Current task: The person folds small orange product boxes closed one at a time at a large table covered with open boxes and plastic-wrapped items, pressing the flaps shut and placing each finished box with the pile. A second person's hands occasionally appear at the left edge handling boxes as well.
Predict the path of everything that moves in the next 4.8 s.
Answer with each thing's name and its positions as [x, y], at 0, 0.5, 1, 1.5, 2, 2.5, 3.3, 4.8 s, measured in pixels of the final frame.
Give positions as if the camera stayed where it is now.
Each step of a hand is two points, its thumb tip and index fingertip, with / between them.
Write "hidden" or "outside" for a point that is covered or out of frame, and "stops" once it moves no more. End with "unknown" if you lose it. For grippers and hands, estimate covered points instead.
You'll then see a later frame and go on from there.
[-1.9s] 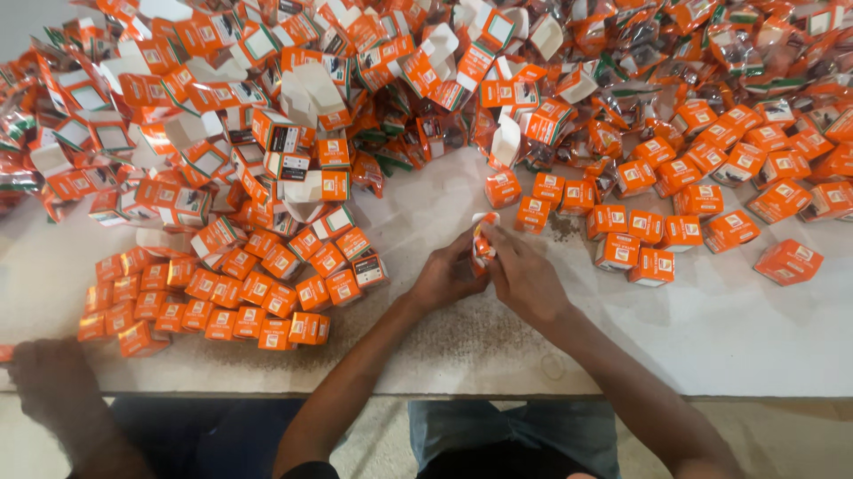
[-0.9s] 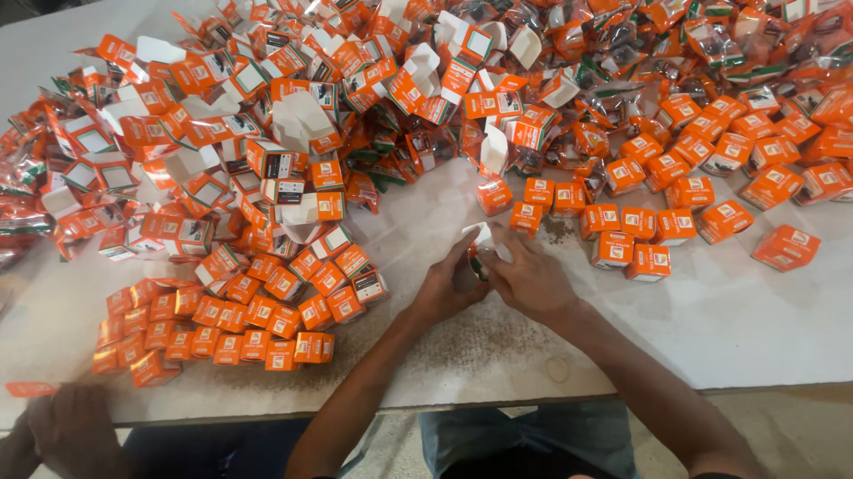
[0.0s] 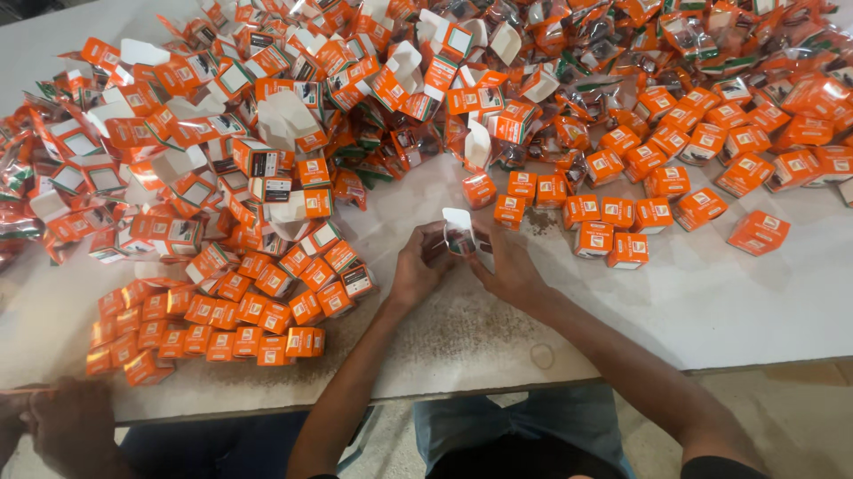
small orange product box: [458, 242] [454, 238] [457, 251] [457, 245] [461, 247] [585, 250] [596, 241] [596, 241]
small orange product box: [476, 146] [476, 146] [476, 146] [476, 146] [476, 146] [476, 146] [438, 246] [472, 264]
left hand: [456, 257]/[446, 226] [455, 264]/[457, 243] [457, 268]/[453, 253] [452, 263]/[450, 250] [453, 274]/[452, 260] [467, 297]/[482, 285] [456, 258]/[432, 220] [479, 292]/[468, 254]
right hand: [466, 259]/[473, 223] [467, 261]/[463, 241] [469, 262]/[462, 242] [464, 256]/[459, 246] [470, 270]/[457, 247] [584, 273]/[580, 247] [453, 261]/[469, 245] [469, 270]/[480, 256]

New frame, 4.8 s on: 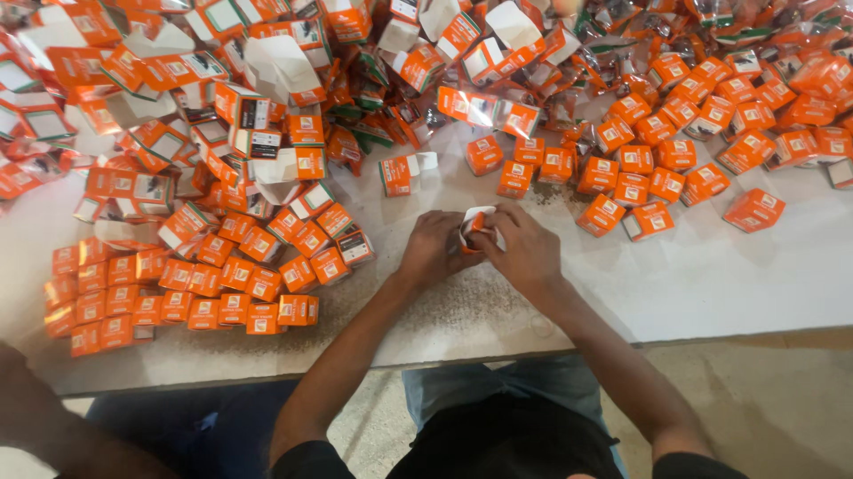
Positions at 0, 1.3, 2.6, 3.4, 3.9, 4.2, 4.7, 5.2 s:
small orange product box: [476, 232] [469, 204] [466, 217] [466, 215] [469, 212] [511, 190] stops
small orange product box: hidden hidden [439, 178] [439, 178] [439, 178] [437, 182] [456, 187] [443, 215]
orange plastic-wrapped item: [477, 233] [469, 211] hidden hidden hidden hidden hidden hidden
left hand: [482, 260]/[473, 221] [462, 221]/[462, 188] [464, 230]/[466, 211] [466, 232]/[465, 221] [454, 236]/[466, 209] [458, 213]/[436, 168] [439, 209]/[444, 187] [462, 228]/[450, 201]
right hand: [475, 238]/[486, 223] [471, 225]/[481, 183] [478, 227]/[473, 208] [478, 228]/[472, 214] [479, 236]/[473, 220] [501, 208]/[499, 191] [455, 223]/[457, 178] [557, 131]/[582, 99]

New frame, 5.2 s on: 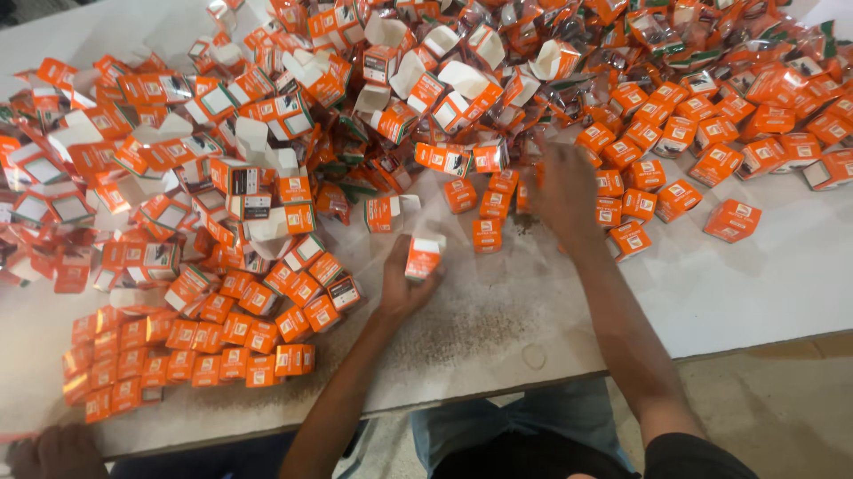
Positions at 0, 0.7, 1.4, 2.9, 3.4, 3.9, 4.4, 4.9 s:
small orange product box: [424, 257] [466, 275] [448, 250] [441, 251] [448, 250] [431, 255] [424, 249] [432, 245]
orange plastic-wrapped item: hidden [552, 166] [455, 247] [453, 252] [455, 257] [437, 250] [426, 251] hidden
left hand: [444, 267]/[430, 242] [472, 297]/[462, 256] [460, 273]/[441, 243] [449, 271]/[431, 244] [450, 275]/[436, 250] [445, 270]/[428, 246] [438, 262]/[424, 234] [439, 258]/[432, 234]
right hand: [521, 168]/[540, 137] [562, 159]/[563, 156] [471, 240]/[461, 225] [455, 281]/[449, 235] [466, 272]/[451, 259] [444, 255]/[444, 245] [447, 279]/[428, 253] [437, 267]/[432, 240]

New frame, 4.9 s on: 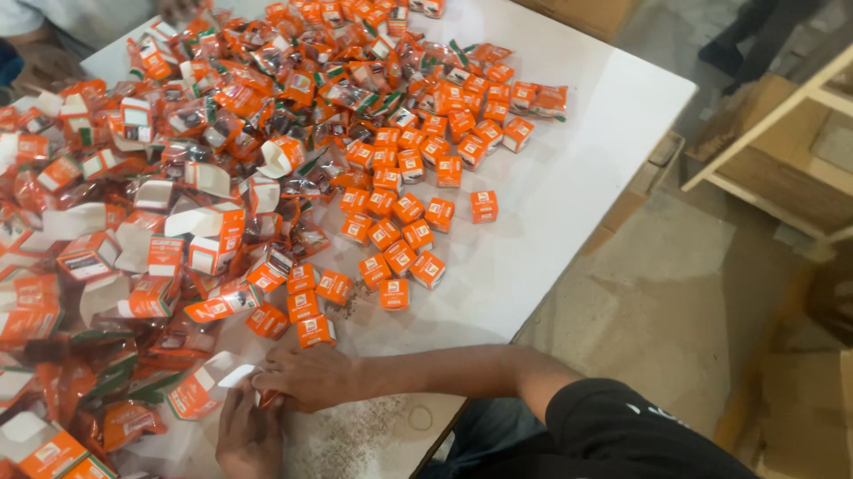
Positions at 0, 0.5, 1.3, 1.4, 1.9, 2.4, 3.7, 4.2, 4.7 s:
small orange product box: [260, 392] [262, 382] [262, 383] [268, 377] [265, 373] [262, 383] [265, 383] [263, 383] [287, 326]
left hand: [277, 399]/[253, 383] [265, 399]/[253, 377] [264, 401]/[256, 386] [267, 397]/[260, 385] [263, 388]/[248, 377] [265, 402]/[260, 390] [268, 399]/[255, 399] [282, 394]/[261, 389] [253, 400]/[224, 381]
right hand: [281, 406]/[258, 388] [278, 397]/[261, 370] [282, 384]/[265, 375] [286, 385]/[267, 373] [276, 382]/[256, 370] [272, 390]/[265, 371] [274, 393]/[263, 385] [288, 391]/[267, 388] [293, 336]/[278, 314]

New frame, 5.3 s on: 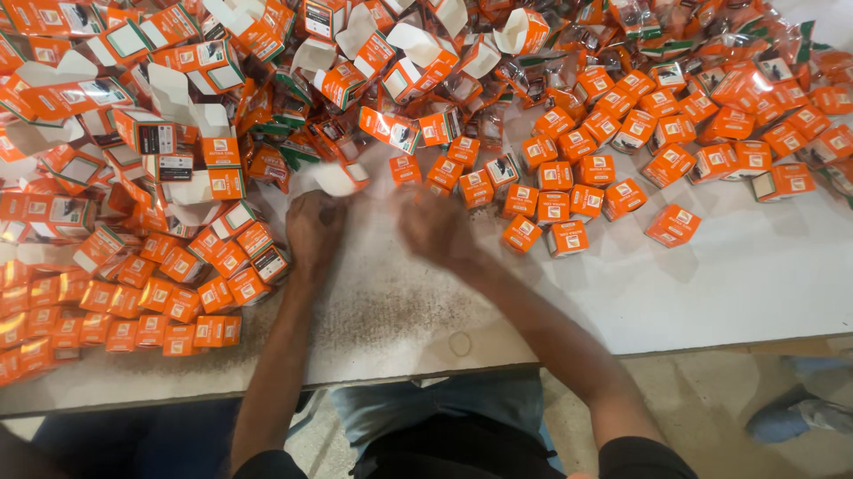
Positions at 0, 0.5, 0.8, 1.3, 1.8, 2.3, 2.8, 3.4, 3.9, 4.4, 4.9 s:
small orange product box: [340, 180] [359, 176] [354, 184] [359, 186] [360, 185] [360, 188] [423, 227] [417, 215] [424, 219] [416, 214] [420, 222]
orange plastic-wrapped item: hidden hidden hidden hidden hidden [496, 102] [453, 165] [419, 208] [426, 219] [411, 214] [417, 227]
left hand: [351, 198]/[331, 190] [388, 181]/[351, 157] [385, 186]/[349, 164] [397, 194]/[362, 173] [393, 200]/[363, 176] [391, 201]/[364, 178] [445, 256]/[426, 212] [433, 239]/[419, 194] [435, 242]/[420, 197] [433, 239]/[419, 199] [424, 243]/[411, 200]
right hand: [400, 215]/[401, 207] [373, 297]/[360, 288] [368, 302]/[366, 296] [368, 301]/[363, 294] [481, 126]/[490, 109] [493, 110]/[503, 97] [470, 161]/[455, 164] [418, 201]/[426, 195] [437, 224]/[426, 206] [410, 235]/[414, 210] [402, 256]/[426, 213]

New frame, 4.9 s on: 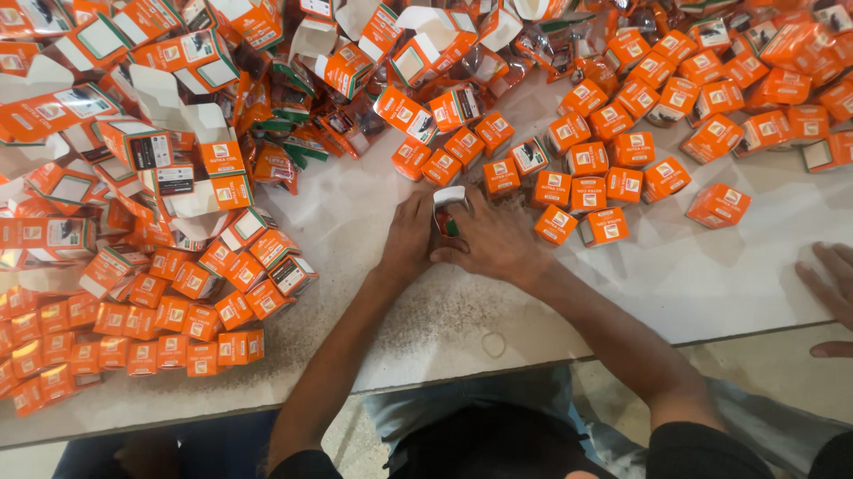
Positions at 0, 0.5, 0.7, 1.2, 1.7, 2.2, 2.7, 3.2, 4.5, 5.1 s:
small orange product box: [448, 217] [438, 204] [436, 198] [434, 199] [433, 195] [427, 203] [428, 204] [424, 206] [459, 211] [459, 211]
orange plastic-wrapped item: [448, 225] [436, 207] hidden hidden hidden hidden hidden hidden hidden hidden
left hand: [453, 238]/[437, 194] [440, 205]/[427, 186] [433, 203]/[425, 190] [436, 233]/[430, 198] [433, 223]/[438, 196] [431, 223]/[427, 216] [431, 224]/[429, 213] [430, 233]/[430, 217] [468, 237]/[438, 180] [468, 234]/[433, 170]
right hand: [435, 258]/[455, 208] [437, 233]/[454, 191] [437, 225]/[456, 190] [445, 227]/[440, 198] [452, 227]/[445, 209] [452, 224]/[443, 206] [440, 224]/[430, 203] [441, 225]/[435, 212] outside outside

